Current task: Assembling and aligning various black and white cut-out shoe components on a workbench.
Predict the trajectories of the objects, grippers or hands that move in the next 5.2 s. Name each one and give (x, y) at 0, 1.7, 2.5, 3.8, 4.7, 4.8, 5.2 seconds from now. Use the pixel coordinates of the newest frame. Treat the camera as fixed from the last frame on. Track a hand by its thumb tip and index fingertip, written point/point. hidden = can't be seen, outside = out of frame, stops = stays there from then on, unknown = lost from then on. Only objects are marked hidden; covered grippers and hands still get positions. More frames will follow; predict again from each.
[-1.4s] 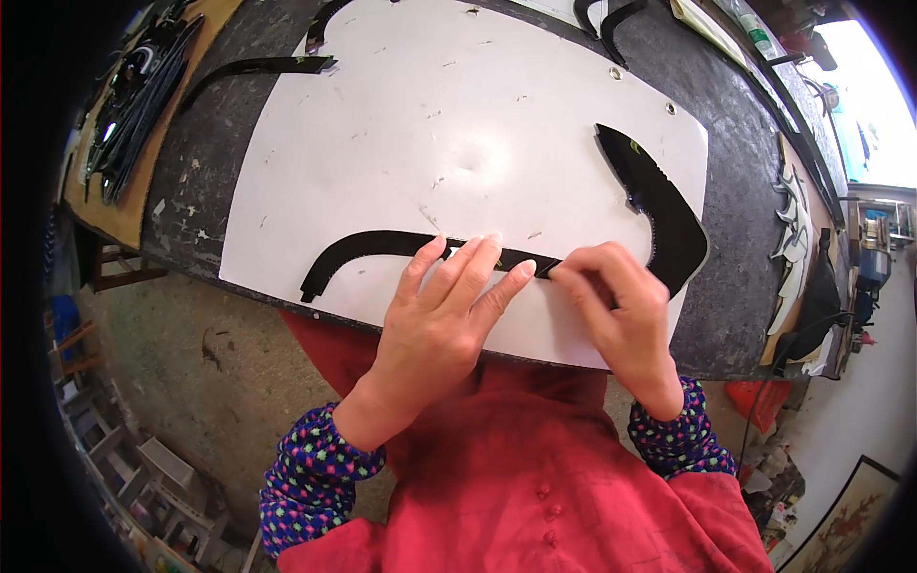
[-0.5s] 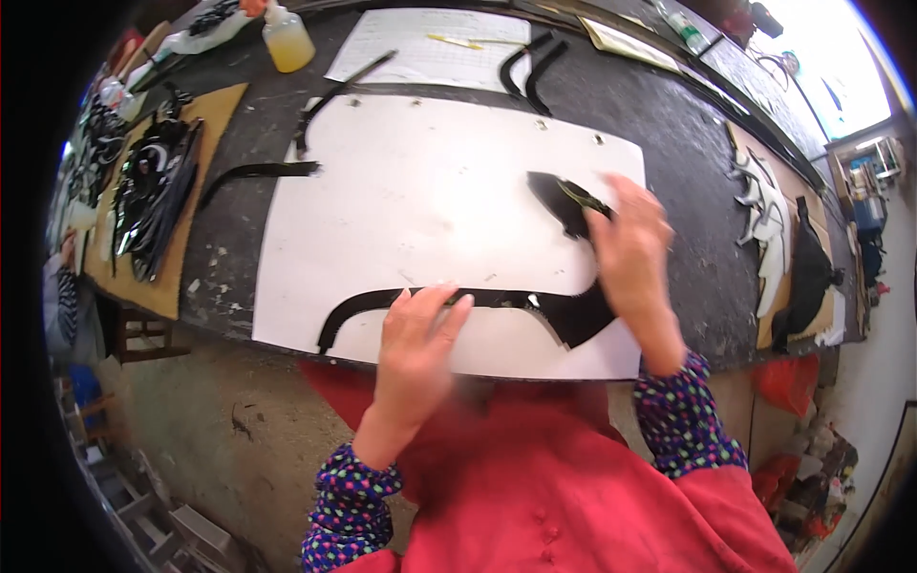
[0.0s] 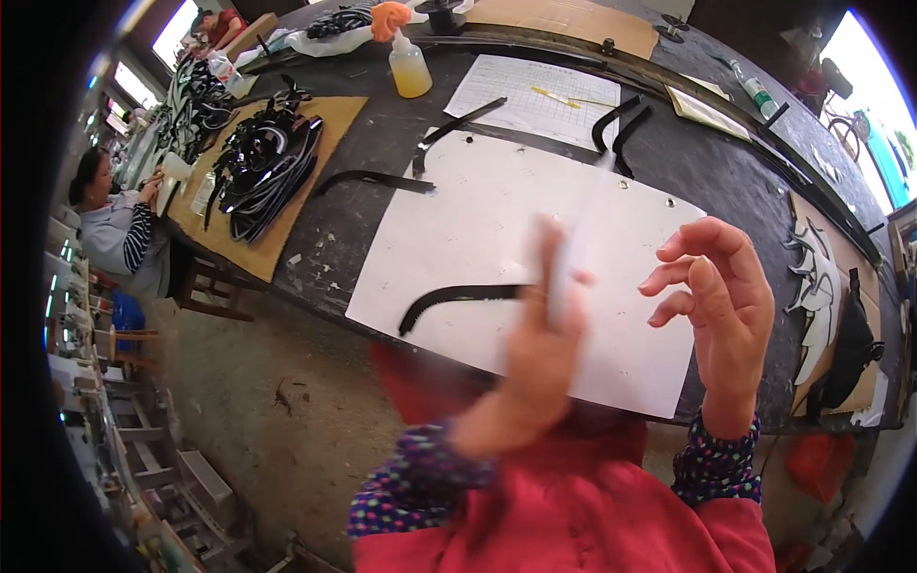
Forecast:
curved black strip: (603, 123) (579, 325) (590, 328) (595, 341) (597, 339) (596, 339) (587, 324)
left hand: (566, 305)/(529, 224) (586, 348)/(599, 312) (568, 346)/(590, 323) (569, 348)/(589, 326) (571, 347)/(588, 324) (571, 347)/(589, 325) (565, 341)/(584, 320)
right hand: (680, 265)/(676, 232) (576, 440)/(582, 426) (622, 312)/(628, 308) (622, 322)/(628, 315) (622, 319)/(626, 314) (623, 318)/(627, 313) (652, 293)/(650, 295)

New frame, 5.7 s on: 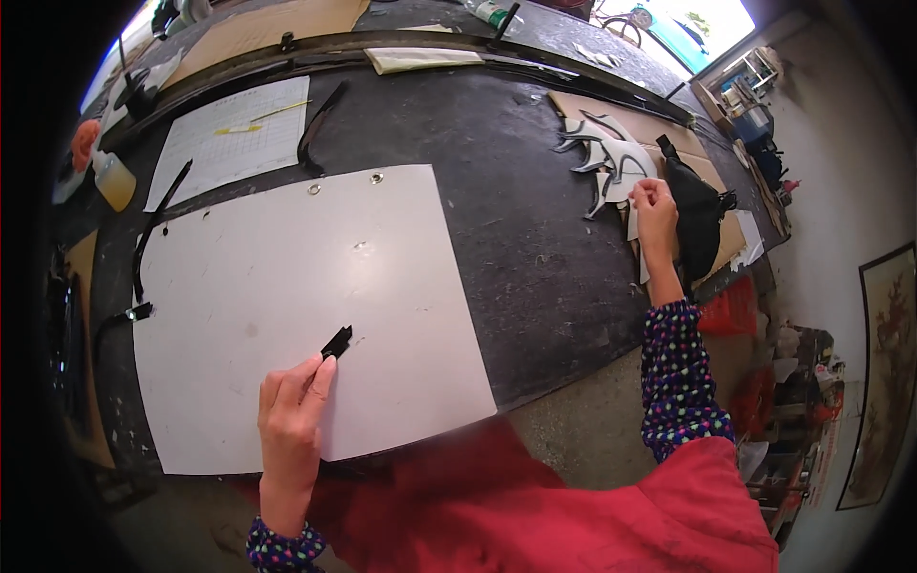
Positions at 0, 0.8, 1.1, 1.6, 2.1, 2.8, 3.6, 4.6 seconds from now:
curved black strip: (332, 348) (304, 361) (296, 368) (299, 362) (293, 379) (290, 399) stops
black U-shaped shoe panel: (619, 150) (615, 139) (620, 149) (426, 316) (437, 276) (366, 278) stops
left hand: (315, 391)/(327, 360) (310, 392)/(318, 362) (309, 392)/(311, 365) (308, 391)/(306, 364) (301, 406)/(299, 380) (303, 420)/(306, 387) (298, 421)/(304, 396) (301, 423)/(308, 394)
right hand: (631, 182)/(634, 187) (643, 160)/(645, 156) (711, 128)/(701, 121) (366, 255)/(339, 218) (368, 315)/(367, 279) (347, 359)/(349, 355) stops

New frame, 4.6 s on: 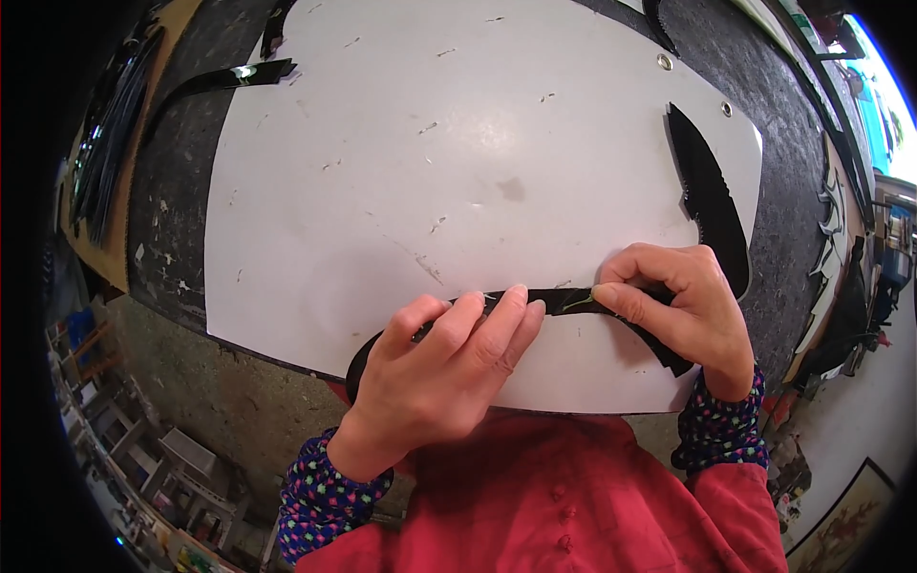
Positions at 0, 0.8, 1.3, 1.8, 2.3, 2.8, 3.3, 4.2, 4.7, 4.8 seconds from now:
curved black strip: (484, 301) (488, 301) (488, 299) (486, 300) (484, 301) (483, 298) (491, 283) (447, 272) (451, 354) (273, 451)
black U-shaped shoe panel: (719, 236) (720, 230) (718, 230) (719, 231) (721, 232) (729, 239) (739, 256) (725, 275) (820, 384) hidden
right hand: (605, 292)/(608, 289) (602, 292)/(609, 293) (601, 291)/(610, 294) (601, 290)/(609, 294) (601, 290)/(610, 295) (602, 291)/(607, 289) (659, 259)/(652, 223) (568, 177)/(577, 112) (816, 270)/(784, 170) (909, 265)/(856, 143)

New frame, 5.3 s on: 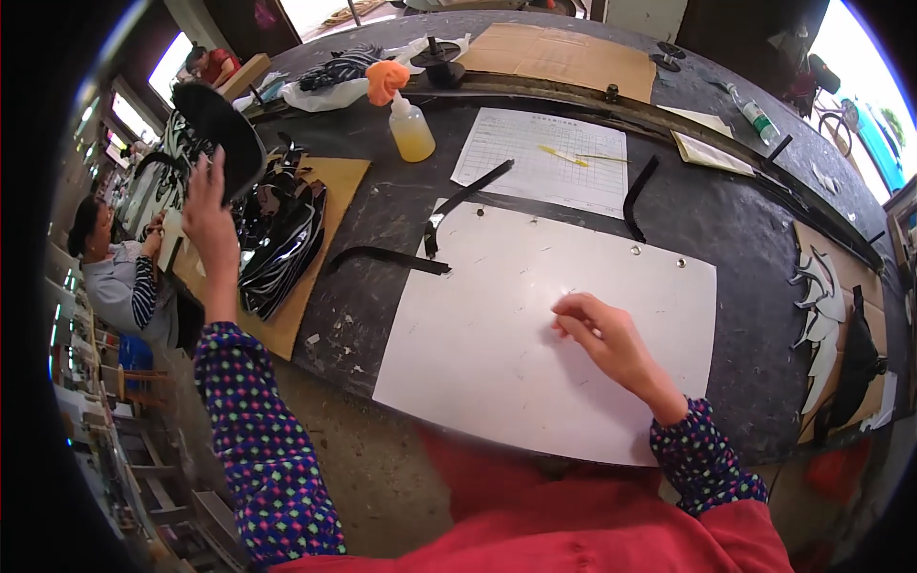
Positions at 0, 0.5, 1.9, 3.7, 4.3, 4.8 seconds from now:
black U-shaped shoe panel: (226, 136) (288, 232) hidden hidden hidden hidden
curved black strip: (385, 255) (414, 282) (602, 385) (583, 401) (608, 385) (608, 385)
curved black strip: (463, 193) (463, 193) (463, 193) (601, 374) (594, 373) (593, 377)
left hand: (225, 197)/(222, 149) (387, 279)/(389, 244) (575, 401)/(602, 378) (596, 386)/(593, 381) (589, 379)/(586, 371) (586, 386)/(588, 371)
right hand: (562, 322)/(557, 310) (463, 308)/(465, 296) (640, 371)/(643, 363) (652, 363)/(651, 352) (637, 375)/(635, 357) (637, 377)/(635, 358)

